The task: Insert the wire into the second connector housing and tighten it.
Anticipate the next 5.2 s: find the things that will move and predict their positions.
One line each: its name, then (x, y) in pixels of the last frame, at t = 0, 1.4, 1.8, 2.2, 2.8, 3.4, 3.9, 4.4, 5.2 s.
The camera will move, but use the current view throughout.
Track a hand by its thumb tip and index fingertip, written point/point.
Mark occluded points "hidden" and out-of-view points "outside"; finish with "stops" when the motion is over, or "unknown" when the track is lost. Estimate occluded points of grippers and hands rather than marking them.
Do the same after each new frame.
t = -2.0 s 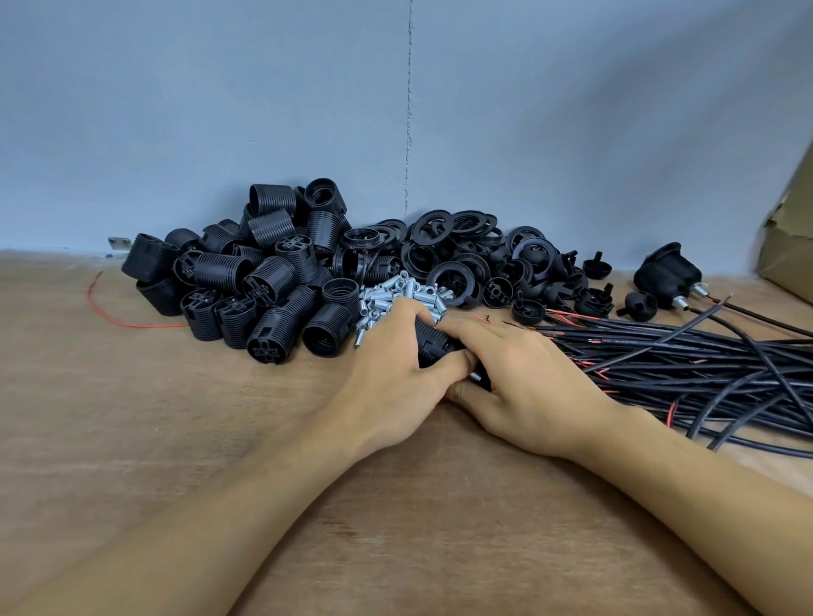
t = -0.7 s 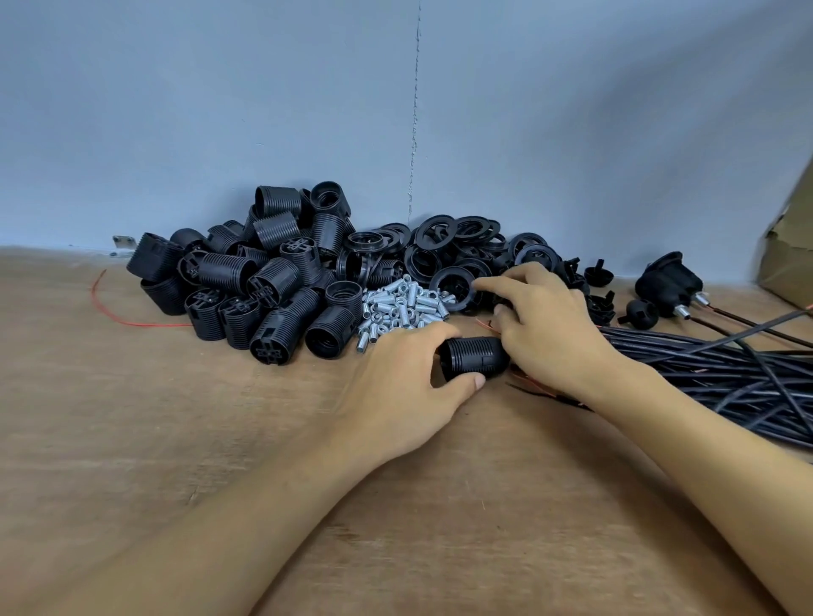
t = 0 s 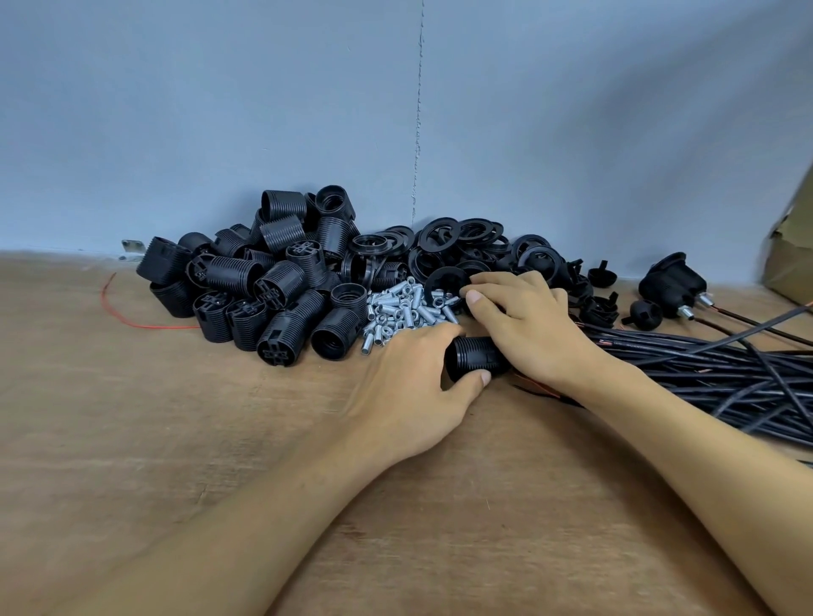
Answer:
black threaded socket housing with cable: (475, 356) (471, 350) (459, 326) (454, 332) (460, 327) (466, 319) (465, 318) (477, 306) (462, 327)
black plastic shade ring: (447, 285) (425, 323) (428, 316) (425, 327) (435, 323) (444, 312) (440, 314) (455, 298) (441, 324)
left hand: (488, 367)/(472, 349) (409, 305)/(420, 300) (410, 299)/(432, 314) (411, 292)/(438, 325) (435, 301)/(447, 296) (439, 333)/(455, 296) (418, 345)/(448, 285) (401, 349)/(445, 303) (407, 266)/(452, 290)
right hand: (473, 288)/(453, 297) (462, 367)/(447, 338) (455, 351)/(436, 303) (450, 355)/(445, 308) (461, 326)/(448, 317) (475, 311)/(459, 310) (474, 314)/(457, 309) (486, 295)/(468, 296) (469, 324)/(455, 309)

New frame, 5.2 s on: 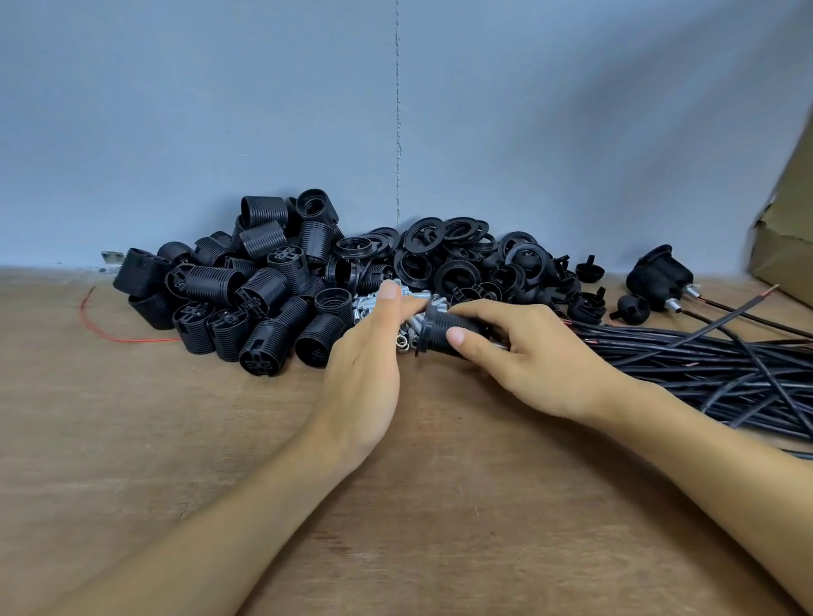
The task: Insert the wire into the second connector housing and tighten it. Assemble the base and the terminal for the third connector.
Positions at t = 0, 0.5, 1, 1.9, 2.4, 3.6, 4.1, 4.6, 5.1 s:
black threaded socket housing with cable: (445, 331) (449, 327) (455, 310) (612, 237) hidden (621, 279) stops
black plastic shade ring: (423, 329) (425, 324) (430, 310) (595, 230) hidden (614, 260) stops
threaded metal tube: hidden hidden hidden hidden hidden (457, 347) (448, 344) (453, 336) (436, 321)
small metal nut: hidden hidden hidden hidden hidden (415, 345) (408, 351) (419, 337) (431, 322)
left hand: (385, 271)/(436, 292) (400, 288)/(448, 314) (408, 290)/(450, 319) (424, 304)/(443, 340) (465, 366)/(468, 383) (416, 341)/(417, 319) (419, 343)/(422, 339) (427, 339)/(431, 344) (431, 326)/(445, 318)
right hand: (455, 327)/(440, 312) (454, 328)/(441, 305) (457, 314)/(445, 287) (633, 258)/(634, 219) (542, 267)/(536, 250) (446, 346)/(454, 336) (444, 344)/(450, 346) (456, 339)/(445, 327) (445, 324)/(439, 320)

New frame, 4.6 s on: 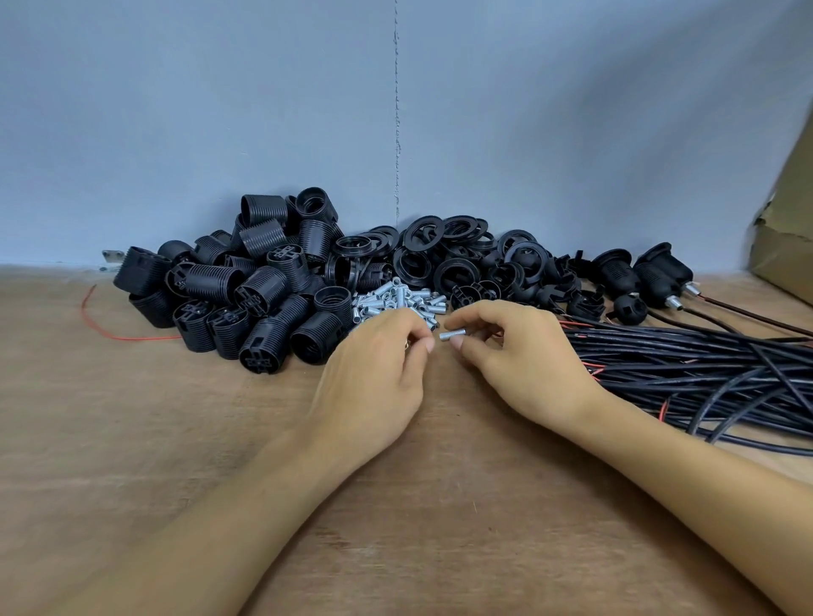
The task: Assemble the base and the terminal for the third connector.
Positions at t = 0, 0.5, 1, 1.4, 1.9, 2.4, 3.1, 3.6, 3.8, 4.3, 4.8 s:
threaded metal tube: (452, 334) (435, 318) (437, 326) (442, 320) (433, 326) (448, 328) (451, 316) (448, 329) (447, 330) (449, 334) (448, 337)
small metal nut: (418, 335) (430, 320) (427, 325) (428, 319) (429, 328) (436, 327) (446, 315) (443, 327) (442, 329) (448, 332) (448, 337)
left hand: (426, 336)/(430, 342) (430, 323)/(444, 315) (421, 321)/(441, 326) (431, 321)/(437, 322) (433, 338)/(434, 317) (438, 335)/(440, 310) (438, 333)/(429, 283) (416, 319)/(436, 288) (413, 313)/(424, 276) (417, 318)/(433, 294) (424, 324)/(446, 316)
right hand: (455, 336)/(444, 325) (444, 322)/(438, 317) (441, 335)/(435, 321) (440, 324)/(440, 323) (440, 327)/(440, 324) (451, 288)/(443, 339) (454, 305)/(460, 337) (451, 313)/(462, 346) stops

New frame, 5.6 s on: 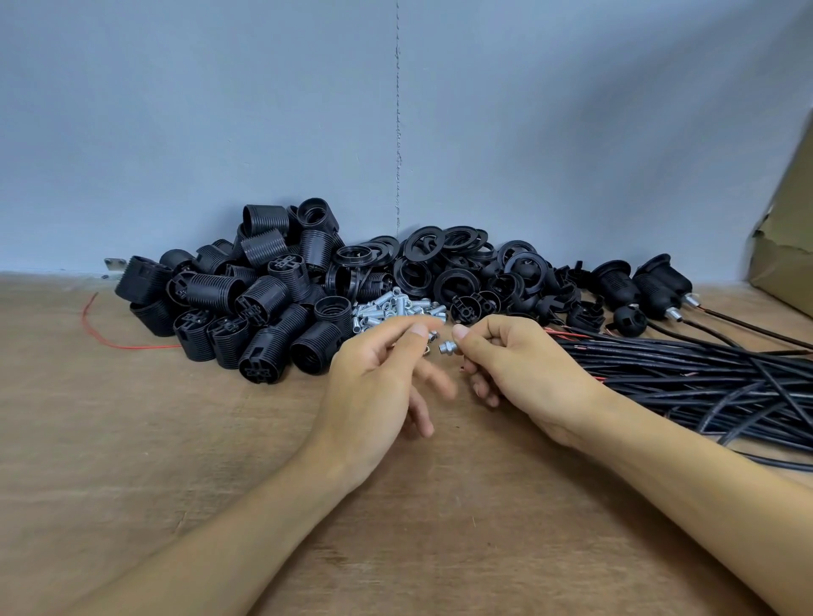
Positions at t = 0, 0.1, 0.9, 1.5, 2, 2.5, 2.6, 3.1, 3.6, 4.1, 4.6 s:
threaded metal tube: (448, 347) (449, 347) (442, 345) (441, 381) (444, 381) (450, 371) (444, 363) (424, 338) (420, 338) (424, 340) (430, 337)
small metal nut: (450, 347) (450, 347) (445, 343) (449, 381) (450, 382) (456, 370) (450, 361) (429, 338) (427, 337) (431, 340) (437, 337)
black plastic socket base cap: hidden hidden hidden (518, 318) (508, 327) (510, 326) (508, 324) (452, 331) (448, 334) (451, 342) (458, 337)
left hand: (421, 325)/(453, 322) (419, 324)/(454, 332) (441, 353)/(442, 341) (432, 357)/(439, 351) (438, 374)/(452, 360) (446, 375)/(457, 373) (444, 368)/(452, 361) (419, 346)/(418, 335) (417, 347)/(415, 334) (423, 349)/(423, 334) (428, 347)/(432, 331)
right hand: (450, 324)/(462, 356) (450, 324)/(463, 356) (444, 315)/(454, 361) (507, 317)/(505, 303) (511, 325)/(506, 330) (490, 330)/(502, 310) (488, 329)/(497, 307) (451, 341)/(435, 308) (453, 342)/(438, 310) (454, 323)/(439, 333) (456, 305)/(462, 371)

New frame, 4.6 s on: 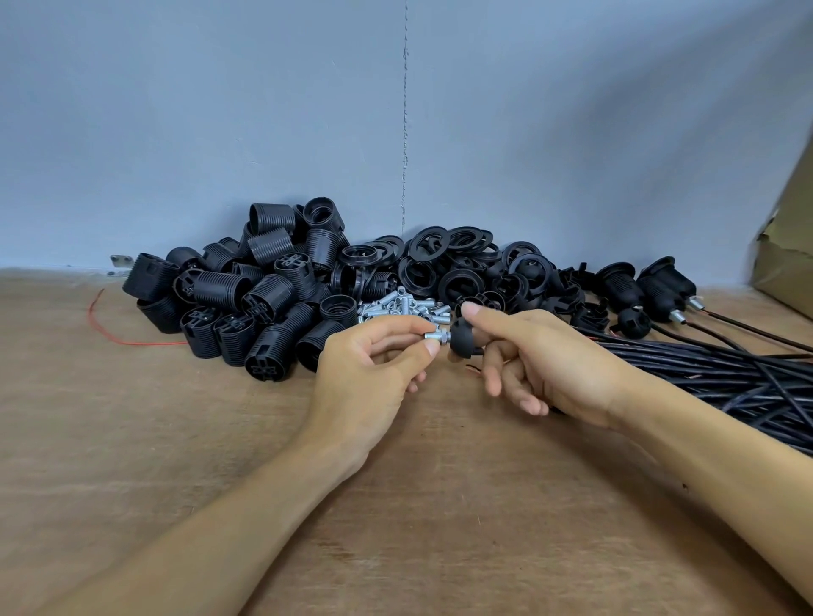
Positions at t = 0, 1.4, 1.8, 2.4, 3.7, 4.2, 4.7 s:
threaded metal tube: (436, 337) (437, 336) (426, 332) (425, 335) (449, 346) (438, 355) (428, 363)
black plastic socket base cap: (464, 337) (457, 343) (445, 321) (446, 325) (468, 344) (440, 343) (449, 361)
left hand: (434, 347)/(438, 331) (430, 340)/(434, 331) (426, 340)/(427, 331) (420, 338)/(427, 332) (442, 352)/(450, 346) (462, 353)/(456, 332) (460, 385)/(464, 346)
right hand: (463, 305)/(468, 371) (451, 319)/(472, 372) (471, 286)/(432, 362) (457, 325)/(434, 364) (457, 308)/(460, 373) (453, 318)/(443, 318) (530, 370)/(528, 360)

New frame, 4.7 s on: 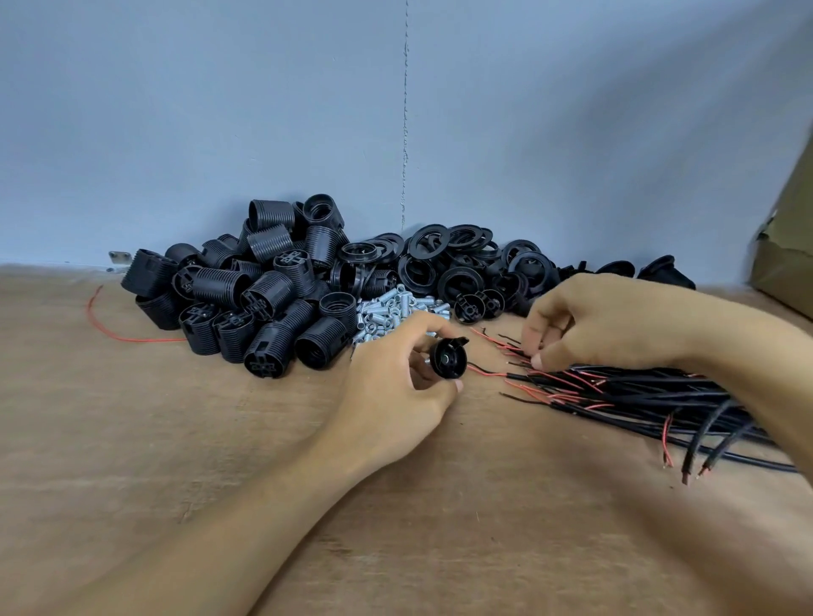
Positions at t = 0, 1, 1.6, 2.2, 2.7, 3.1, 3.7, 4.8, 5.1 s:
threaded metal tube: (427, 361) (435, 364) (450, 376) (436, 362) (425, 350) (417, 341) (418, 333) hidden hidden
black plastic socket base cap: (448, 358) (456, 364) (469, 366) (430, 336) (436, 334) (439, 343) (439, 335) stops
black two-core cable: hidden (606, 408) (596, 390) (525, 365) (511, 373) (512, 376) (516, 375) (522, 375) (533, 389)
left hand: (459, 383)/(463, 344) (467, 388)/(477, 349) (482, 392)/(484, 345) (440, 360)/(439, 320) (438, 355)/(445, 311) (431, 365)/(459, 316) (440, 354)/(455, 299) (423, 356)/(445, 303) (430, 355)/(445, 297)
right hand: (529, 367)/(527, 358) (550, 424)/(562, 406) (479, 325)/(482, 327) (471, 336)/(458, 326) (461, 343)/(475, 326) (458, 349)/(474, 334) (459, 344)/(478, 328) (460, 342)/(468, 334) (464, 333)/(474, 327)

